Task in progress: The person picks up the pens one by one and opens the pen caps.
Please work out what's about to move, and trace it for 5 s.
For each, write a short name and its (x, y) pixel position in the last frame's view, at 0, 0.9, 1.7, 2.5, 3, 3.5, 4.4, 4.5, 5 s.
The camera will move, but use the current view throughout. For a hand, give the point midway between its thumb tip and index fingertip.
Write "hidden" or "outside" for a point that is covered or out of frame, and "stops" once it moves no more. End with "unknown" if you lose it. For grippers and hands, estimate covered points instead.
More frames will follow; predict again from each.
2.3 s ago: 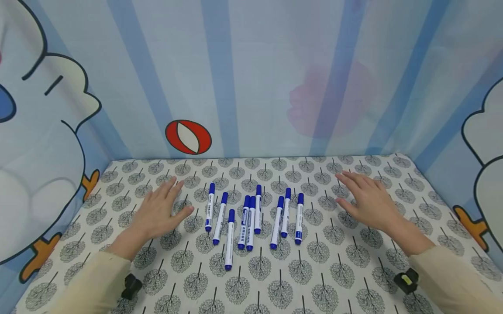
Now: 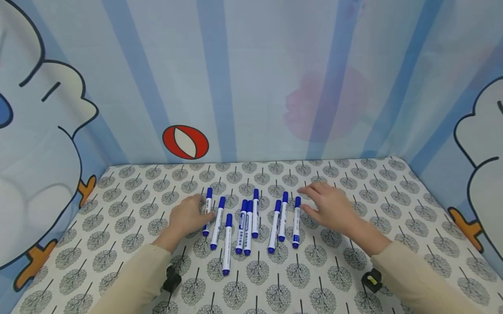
white marker pen with blue end: (207, 214) (201, 210) (206, 202) (237, 206) (251, 210) (257, 211) (259, 213) (259, 214) (243, 211)
blue pen cap: (210, 193) (209, 191) (222, 189) (257, 198) (272, 206) (278, 209) (280, 211) (280, 212) (297, 207)
left hand: (212, 203) (206, 204) (210, 201) (236, 203) (247, 207) (253, 208) (253, 211) (253, 212) (239, 209)
right hand: (295, 195) (291, 197) (285, 198) (277, 197) (270, 200) (269, 207) (271, 209) (271, 210) (287, 203)

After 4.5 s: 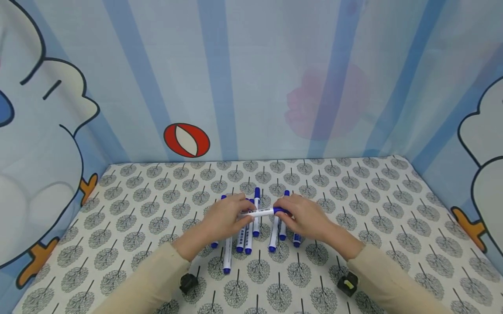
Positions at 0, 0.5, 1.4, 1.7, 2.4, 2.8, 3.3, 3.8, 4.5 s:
white marker pen with blue end: (260, 213) (244, 210) (227, 211) (215, 210) (183, 208) (163, 207) (141, 209) (124, 210) (110, 218)
blue pen cap: (281, 211) (298, 206) (299, 206) (302, 205) (305, 204) (308, 203) (311, 202) stops
left hand: (254, 211) (240, 208) (224, 210) (214, 210) (188, 208) (168, 207) (148, 211) (131, 213) (118, 221)
right hand: (272, 209) (288, 202) (290, 202) (292, 200) (297, 201) (300, 200) (303, 198) stops

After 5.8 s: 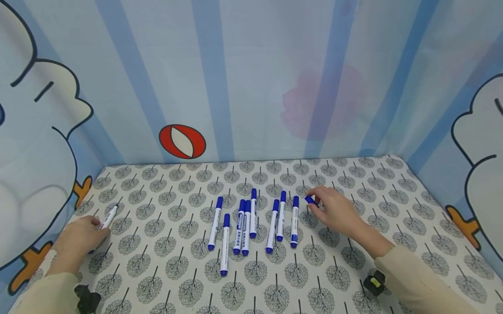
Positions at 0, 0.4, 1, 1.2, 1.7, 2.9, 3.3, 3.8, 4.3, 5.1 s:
blue pen cap: (311, 201) (313, 199) (317, 196) (320, 195) (323, 196) stops
left hand: (112, 224) (111, 221) (130, 212) (140, 209) (163, 205) (189, 210) (193, 211) (201, 211) (211, 212) (220, 216)
right hand: (303, 197) (305, 196) (310, 194) (312, 194) (318, 193) (316, 193) (317, 190) (318, 190) (311, 188) (298, 191)

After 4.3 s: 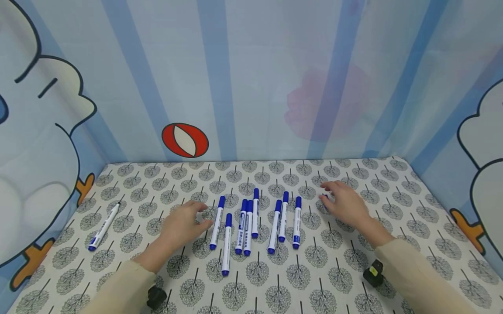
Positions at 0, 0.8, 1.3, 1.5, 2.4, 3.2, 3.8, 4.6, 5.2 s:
white marker pen with blue end: (218, 225) (218, 224) (217, 222) (215, 220) (210, 211) (227, 209) (243, 210) (256, 214) (260, 213)
blue pen cap: (222, 201) (223, 202) (224, 201) (223, 201) (226, 196) (247, 203) (264, 205) (277, 211) (282, 211)
left hand: (213, 211) (222, 215) (221, 214) (218, 212) (213, 207) (227, 205) (240, 206) (252, 208) (253, 209)
right hand: (314, 189) (301, 191) (299, 193) (299, 193) (297, 194) (291, 195) (283, 198) (272, 206) (274, 208)

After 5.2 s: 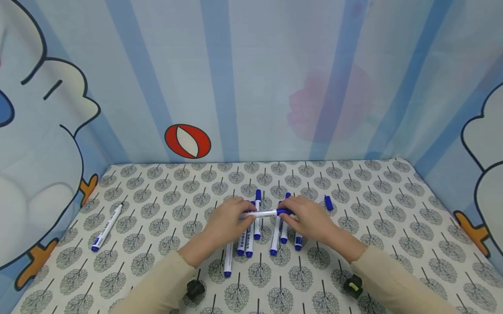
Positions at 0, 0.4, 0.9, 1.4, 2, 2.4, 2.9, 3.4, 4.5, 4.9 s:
white marker pen with blue end: (263, 214) (263, 213) (263, 214) (262, 215) (241, 211) (234, 207) (219, 206) (202, 206) (161, 206) (152, 210)
blue pen cap: (284, 212) (285, 212) (285, 214) (284, 214) (304, 210) (300, 209) (305, 204) (310, 201) (324, 198) (327, 196)
left hand: (255, 210) (253, 211) (253, 212) (252, 211) (234, 206) (228, 205) (214, 204) (198, 206) (164, 209) (156, 215)
right hand: (276, 209) (276, 210) (276, 211) (274, 210) (293, 206) (291, 205) (297, 201) (302, 198) (316, 195) (318, 194)

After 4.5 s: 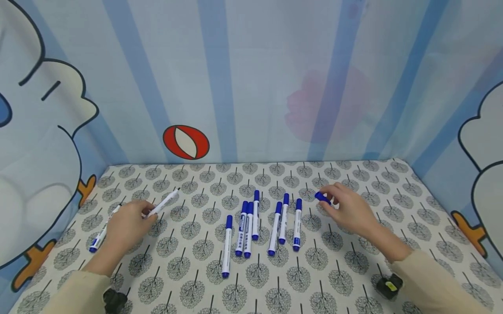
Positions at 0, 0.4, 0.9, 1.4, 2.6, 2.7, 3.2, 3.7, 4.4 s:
white marker pen with blue end: (160, 207) (151, 211) (138, 217) (126, 221) (115, 227) stops
blue pen cap: (322, 198) (325, 197) (329, 197) (332, 197) (337, 196) (337, 196) (334, 198) stops
left hand: (162, 209) (154, 215) (143, 223) (132, 227) (120, 231) (119, 231) (119, 231) (120, 229) (126, 224)
right hand: (314, 195) (317, 195) (321, 194) (325, 195) (328, 194) (328, 194) (325, 197) stops

